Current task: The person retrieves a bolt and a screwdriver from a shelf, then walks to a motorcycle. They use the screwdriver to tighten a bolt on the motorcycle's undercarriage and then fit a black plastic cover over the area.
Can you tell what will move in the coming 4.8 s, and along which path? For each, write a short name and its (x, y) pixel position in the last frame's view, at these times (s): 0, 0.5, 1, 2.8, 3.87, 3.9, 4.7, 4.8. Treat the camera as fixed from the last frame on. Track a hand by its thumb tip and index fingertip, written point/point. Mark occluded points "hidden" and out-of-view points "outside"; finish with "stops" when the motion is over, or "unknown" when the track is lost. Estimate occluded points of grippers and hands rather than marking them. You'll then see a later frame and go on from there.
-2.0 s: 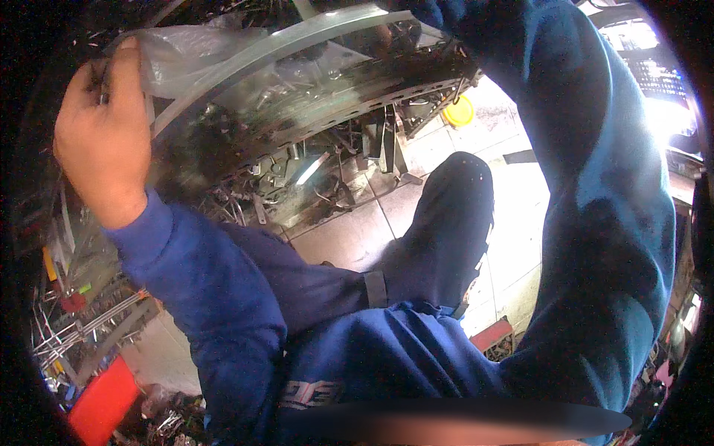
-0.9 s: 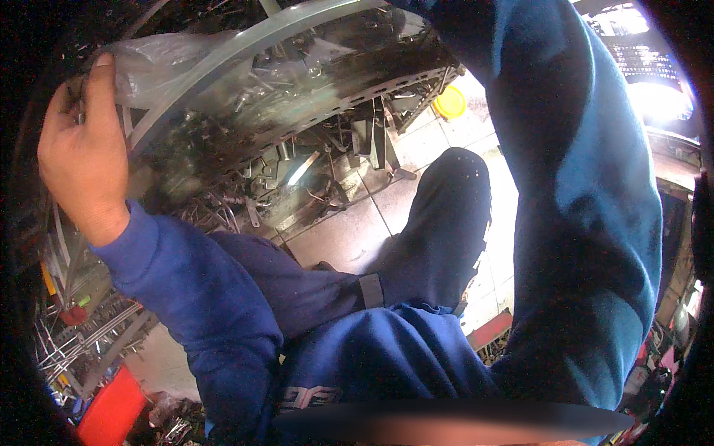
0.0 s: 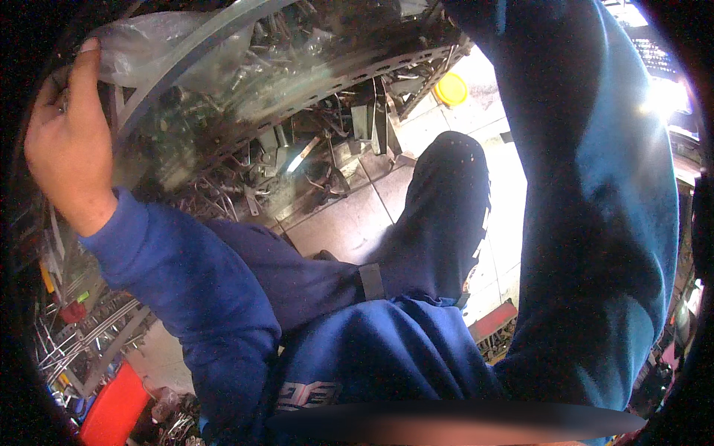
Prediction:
right hand: (377, 5)/outside (385, 23)/outside (382, 27)/outside (354, 40)/(327, 5) (333, 33)/outside (331, 33)/outside (269, 11)/outside (268, 13)/outside

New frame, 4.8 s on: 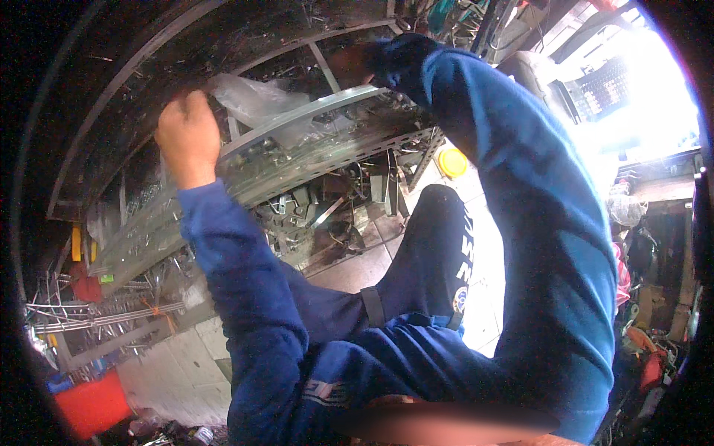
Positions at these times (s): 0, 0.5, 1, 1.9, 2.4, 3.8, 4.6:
left hand: (194, 95)/(195, 103) (183, 119)/(185, 126) (160, 149)/(164, 145) unknown
right hand: (320, 98)/(311, 75) (302, 81)/(297, 60) (338, 188)/(327, 184) unknown

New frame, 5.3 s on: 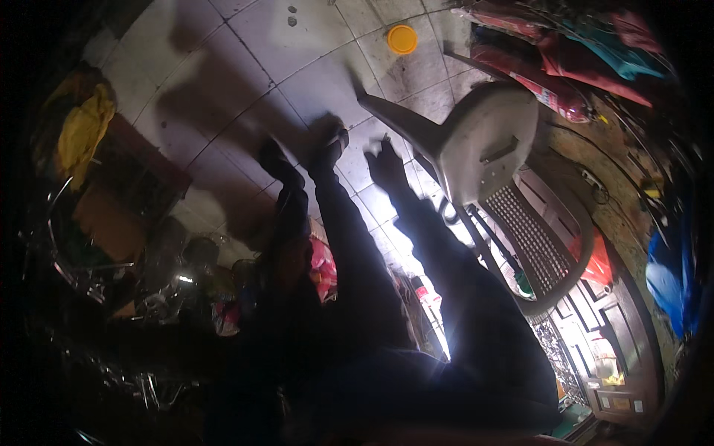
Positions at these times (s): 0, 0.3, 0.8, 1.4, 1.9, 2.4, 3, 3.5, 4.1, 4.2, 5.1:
blue-handled screwdriver: hidden hidden hidden hidden hidden hidden hidden hidden (487, 303) (487, 303) (478, 278)
long silver bolt: hidden hidden hidden hidden hidden (476, 345) (487, 346) (472, 345) (483, 331) (484, 327) (490, 289)
silver bolt: (385, 137) (413, 75) hidden hidden (449, 340) (476, 350) hidden hidden hidden hidden hidden
left hand: (302, 250)/(309, 241) (308, 190)/(310, 187) (281, 176)/(284, 182) (381, 220)/(364, 241) (454, 304)/(448, 307) (478, 347)/(472, 345) (490, 345)/(481, 346) (473, 346)/(471, 345) (484, 331)/(482, 331) (485, 328)/(484, 328) (490, 291)/(489, 290)
right hand: (368, 151)/(377, 142) (406, 70)/(411, 72) (348, 80)/(349, 77) (419, 311)/(425, 304) (452, 342)/(450, 335) (478, 352)/(477, 346) (487, 348)/(486, 345) (472, 345)/(471, 344) (483, 332)/(482, 330) (483, 327)/(482, 325) (474, 265)/(467, 266)

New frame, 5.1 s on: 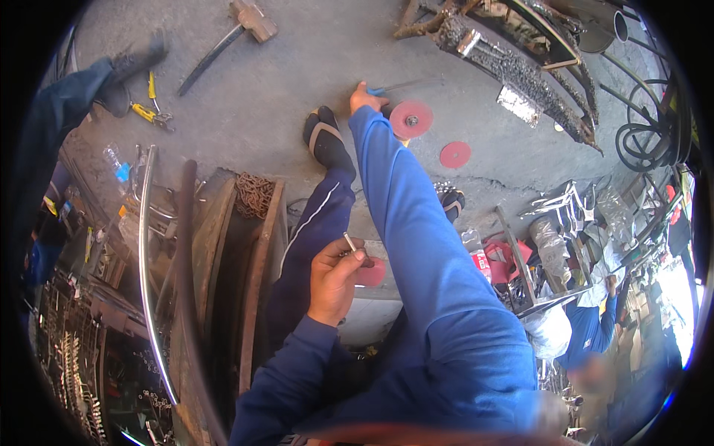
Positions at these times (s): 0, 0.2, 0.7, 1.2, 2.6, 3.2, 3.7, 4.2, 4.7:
blue-handled screwdriver: (382, 90) (354, 134) outside outside hidden hidden outside hidden hidden
long silver bolt: (350, 243) (309, 216) (418, 380) outside hidden hidden outside hidden hidden
left hand: (354, 250)/(363, 242) (312, 225)/(321, 218) (406, 382)/(425, 380) outside unknown
right hand: (357, 83)/(382, 101) (342, 133)/(362, 133) (499, 416)/(502, 387) outside unknown

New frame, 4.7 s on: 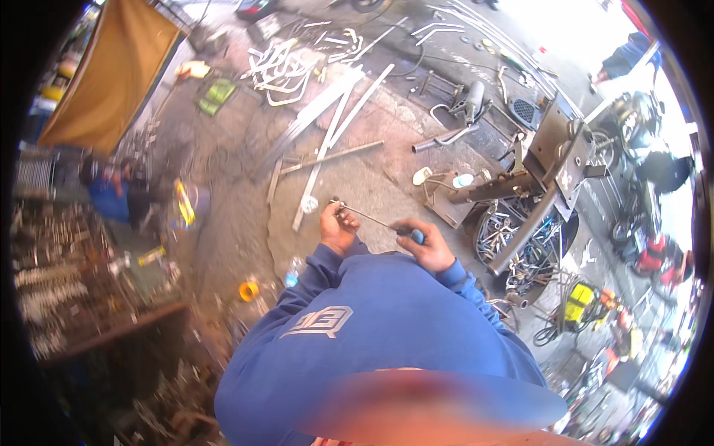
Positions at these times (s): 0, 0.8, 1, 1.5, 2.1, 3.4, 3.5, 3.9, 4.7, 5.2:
blue-handled screwdriver: (388, 226) (393, 46) (420, 15) outside outside outside outside outside outside outside
long silver bolt: (336, 203) (353, 32) (384, 5) outside outside outside outside outside outside outside
left hand: (337, 201)/(340, 206) (356, 33)/(358, 34) (383, 5)/(384, 6) outside outside outside outside outside outside outside
right hand: (400, 240)/(395, 227) (399, 47)/(406, 49) (428, 14)/(436, 20) outside outside outside stops

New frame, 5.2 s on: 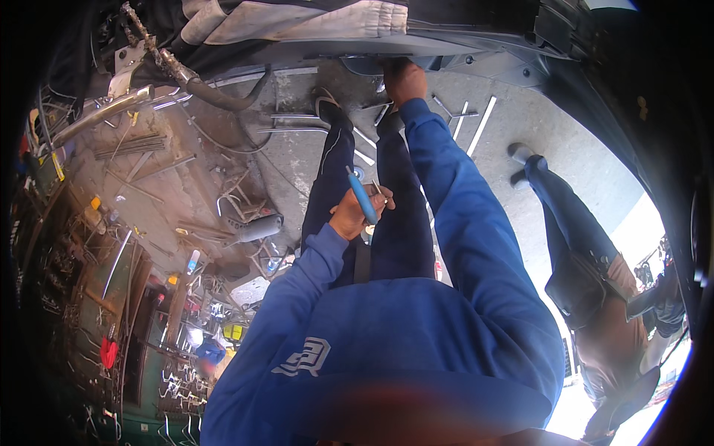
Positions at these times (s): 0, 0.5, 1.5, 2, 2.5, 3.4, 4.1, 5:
blue-handled screwdriver: (360, 195) (338, 153) (339, 155) (349, 157) (359, 155) (290, 170) (346, 202) (288, 237)
long silver bolt: (377, 190) (370, 165) (373, 159) (383, 162) (390, 160) hidden hidden hidden
left hand: (382, 196)/(389, 197) (361, 158)/(375, 158) (364, 155)/(375, 154) (373, 157)/(385, 156) (382, 155)/(395, 154) (302, 175)/(312, 171) (362, 205)/(371, 198) (302, 237)/(311, 231)
right hand: (382, 65)/(390, 63) (380, 64)/(386, 63) (380, 65)/(388, 62) (376, 62)/(385, 61) (381, 64)/(389, 64) (420, 48)/(434, 44) (395, 35)/(407, 28) (372, 127)/(370, 124)

